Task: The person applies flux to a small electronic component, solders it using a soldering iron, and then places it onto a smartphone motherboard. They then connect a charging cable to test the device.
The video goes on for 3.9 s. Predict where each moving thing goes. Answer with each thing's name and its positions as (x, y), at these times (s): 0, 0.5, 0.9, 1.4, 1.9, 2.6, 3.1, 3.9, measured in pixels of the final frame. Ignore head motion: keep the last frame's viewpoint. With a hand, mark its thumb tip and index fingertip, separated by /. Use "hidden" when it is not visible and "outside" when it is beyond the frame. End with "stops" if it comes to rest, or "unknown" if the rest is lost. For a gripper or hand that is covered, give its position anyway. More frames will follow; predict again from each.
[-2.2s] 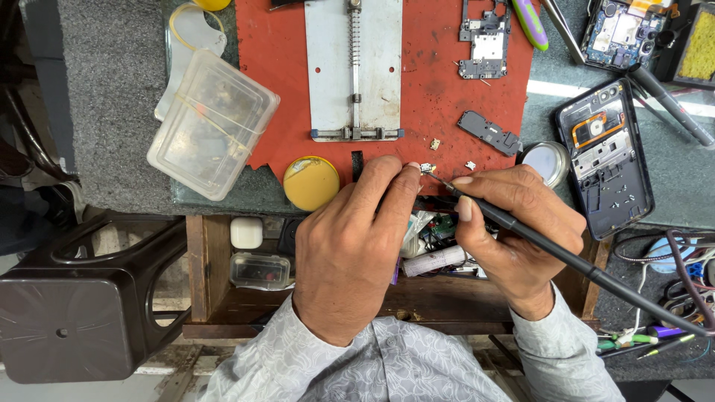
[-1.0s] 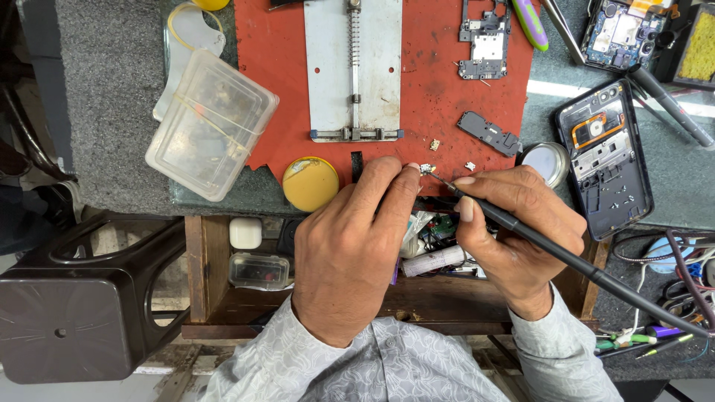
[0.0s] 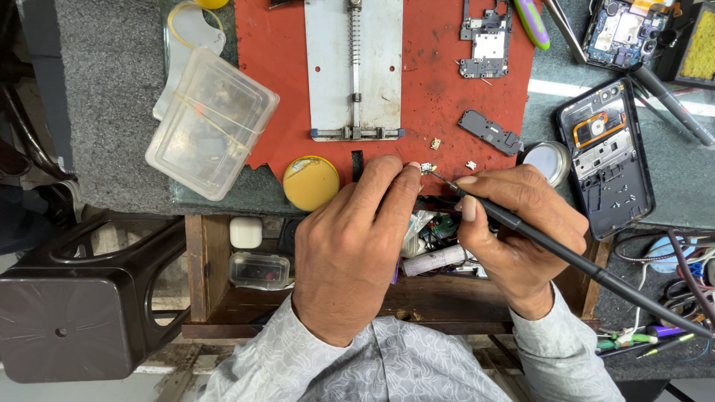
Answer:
black soldering iron: (534, 234) (533, 234) (534, 234) (554, 229) outside outside hidden hidden
round tin of yellow flux: (311, 183) (311, 183) (311, 183) (311, 183) (311, 183) (311, 183) (313, 193) (433, 292)
flux tin lid with yellow label: (545, 162) (545, 162) (545, 162) (545, 162) (545, 162) (545, 162) (552, 172) (478, 286)
small charging port circuit board: (427, 168) (427, 168) (427, 168) (426, 168) (427, 172) (417, 179) stops
left hand: (403, 204)/(407, 169) (402, 204)/(406, 170) (403, 203)/(406, 169) (403, 204)/(410, 168) (473, 206)/(469, 177) (368, 292)/(313, 255) (380, 295)/(315, 256) outside/(453, 290)
right hand: (463, 192)/(475, 179) (462, 190)/(473, 176) (464, 191)/(476, 177) (494, 186)/(496, 176) outside outside (677, 285)/(708, 213) outside/(598, 396)

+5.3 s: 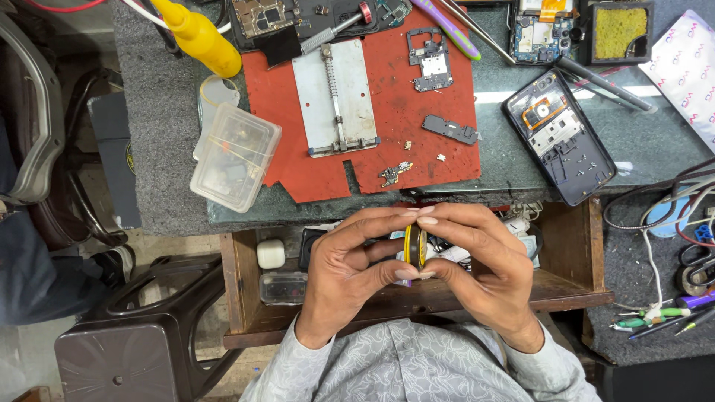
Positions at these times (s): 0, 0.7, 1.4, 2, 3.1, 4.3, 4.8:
round tin of yellow flux: (410, 246) (528, 179) (684, 49) stops
flux tin lid with yellow label: (420, 246) (534, 174) (692, 43) stops
small charging port circuit board: (394, 173) (394, 173) (394, 173) (394, 173) (543, 119) (559, 225) (569, 218)
left hand: (408, 270)/(409, 218) (481, 295)/(469, 259) (467, 390)/(481, 391) (435, 388)/(461, 391) (372, 129)/(366, 107) unknown
right hand: (421, 267)/(428, 221) (584, 168)/(594, 141) (558, 137)/(565, 119) (439, 165)/(422, 149) (560, 112)/(575, 115) (632, 240)/(651, 235) (641, 235)/(658, 230)

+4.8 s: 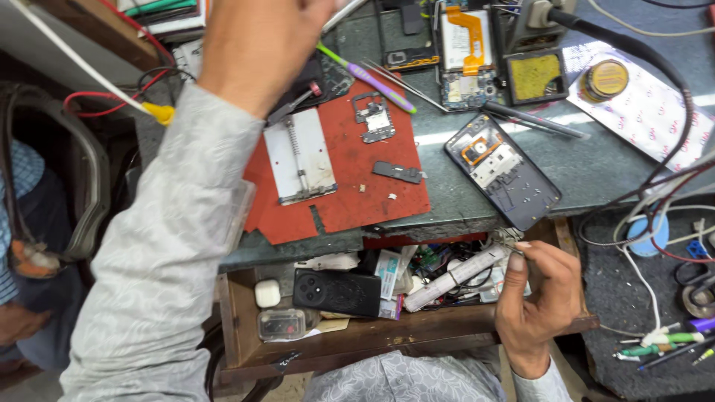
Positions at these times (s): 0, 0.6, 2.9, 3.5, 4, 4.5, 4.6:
left hand: outside/(307, 1) (294, 136)/(294, 112) unknown
right hand: (518, 252)/(527, 246) (529, 253)/(538, 247) (509, 240)/(515, 238) (504, 243)/(512, 237) (507, 241)/(515, 235) stops

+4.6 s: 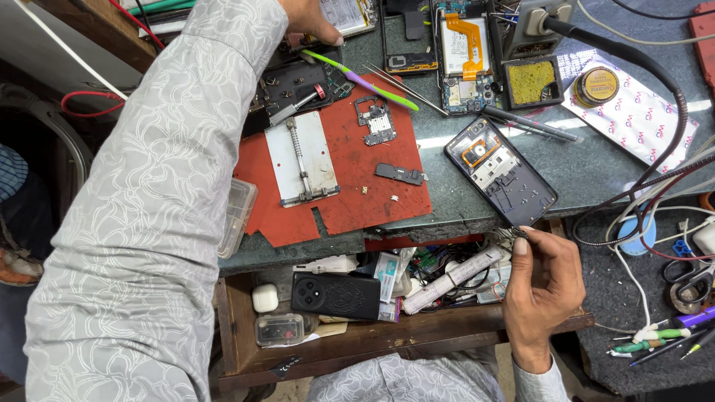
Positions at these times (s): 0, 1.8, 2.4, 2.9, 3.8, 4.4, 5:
small charging port circuit board: (511, 233) (501, 236) (418, 273) (387, 282) (366, 288) (371, 290) (380, 290)
opened smartphone with exposed battery: (346, 16) hidden (373, 319) (356, 338) (355, 328) (358, 328) (363, 329)
right hand: (520, 237)/(526, 232) (510, 242)/(516, 237) (443, 281)/(409, 256) (400, 289)/(392, 271) (387, 292)/(383, 278) (393, 300)/(390, 286) (410, 291)/(395, 280)

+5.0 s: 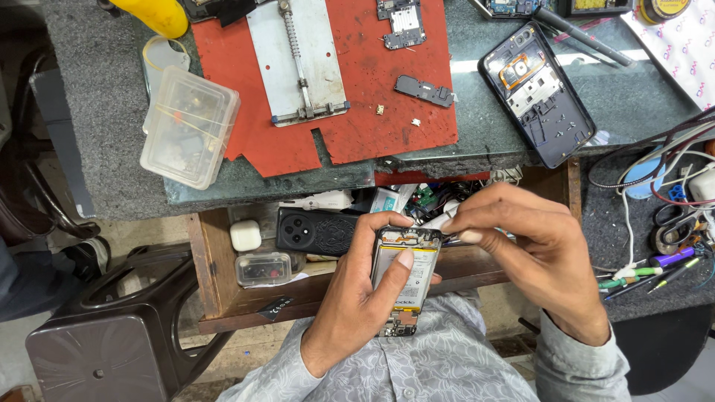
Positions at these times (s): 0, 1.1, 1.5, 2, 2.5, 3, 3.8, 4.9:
small charging port circuit board: (430, 234) (412, 231) (411, 228) (405, 232) (402, 232) (399, 235) (403, 241) (396, 247)
opened smartphone with exposed battery: (404, 281) (405, 280) (404, 279) (403, 280) (402, 279) (399, 283) (399, 283) (386, 284)
left hand: (405, 254)/(407, 224) (394, 240)/(412, 225) (380, 233)/(415, 209) (378, 233)/(413, 209) (377, 235)/(411, 211) (373, 239)/(409, 225) (401, 247)/(402, 240) (403, 266)/(389, 245)
right hand: (470, 236)/(453, 222) (437, 236)/(435, 217) (444, 229)/(436, 212) (454, 237)/(422, 219) (434, 246)/(414, 229) (426, 246)/(417, 230) (430, 248)/(425, 233) (419, 259)/(416, 237)

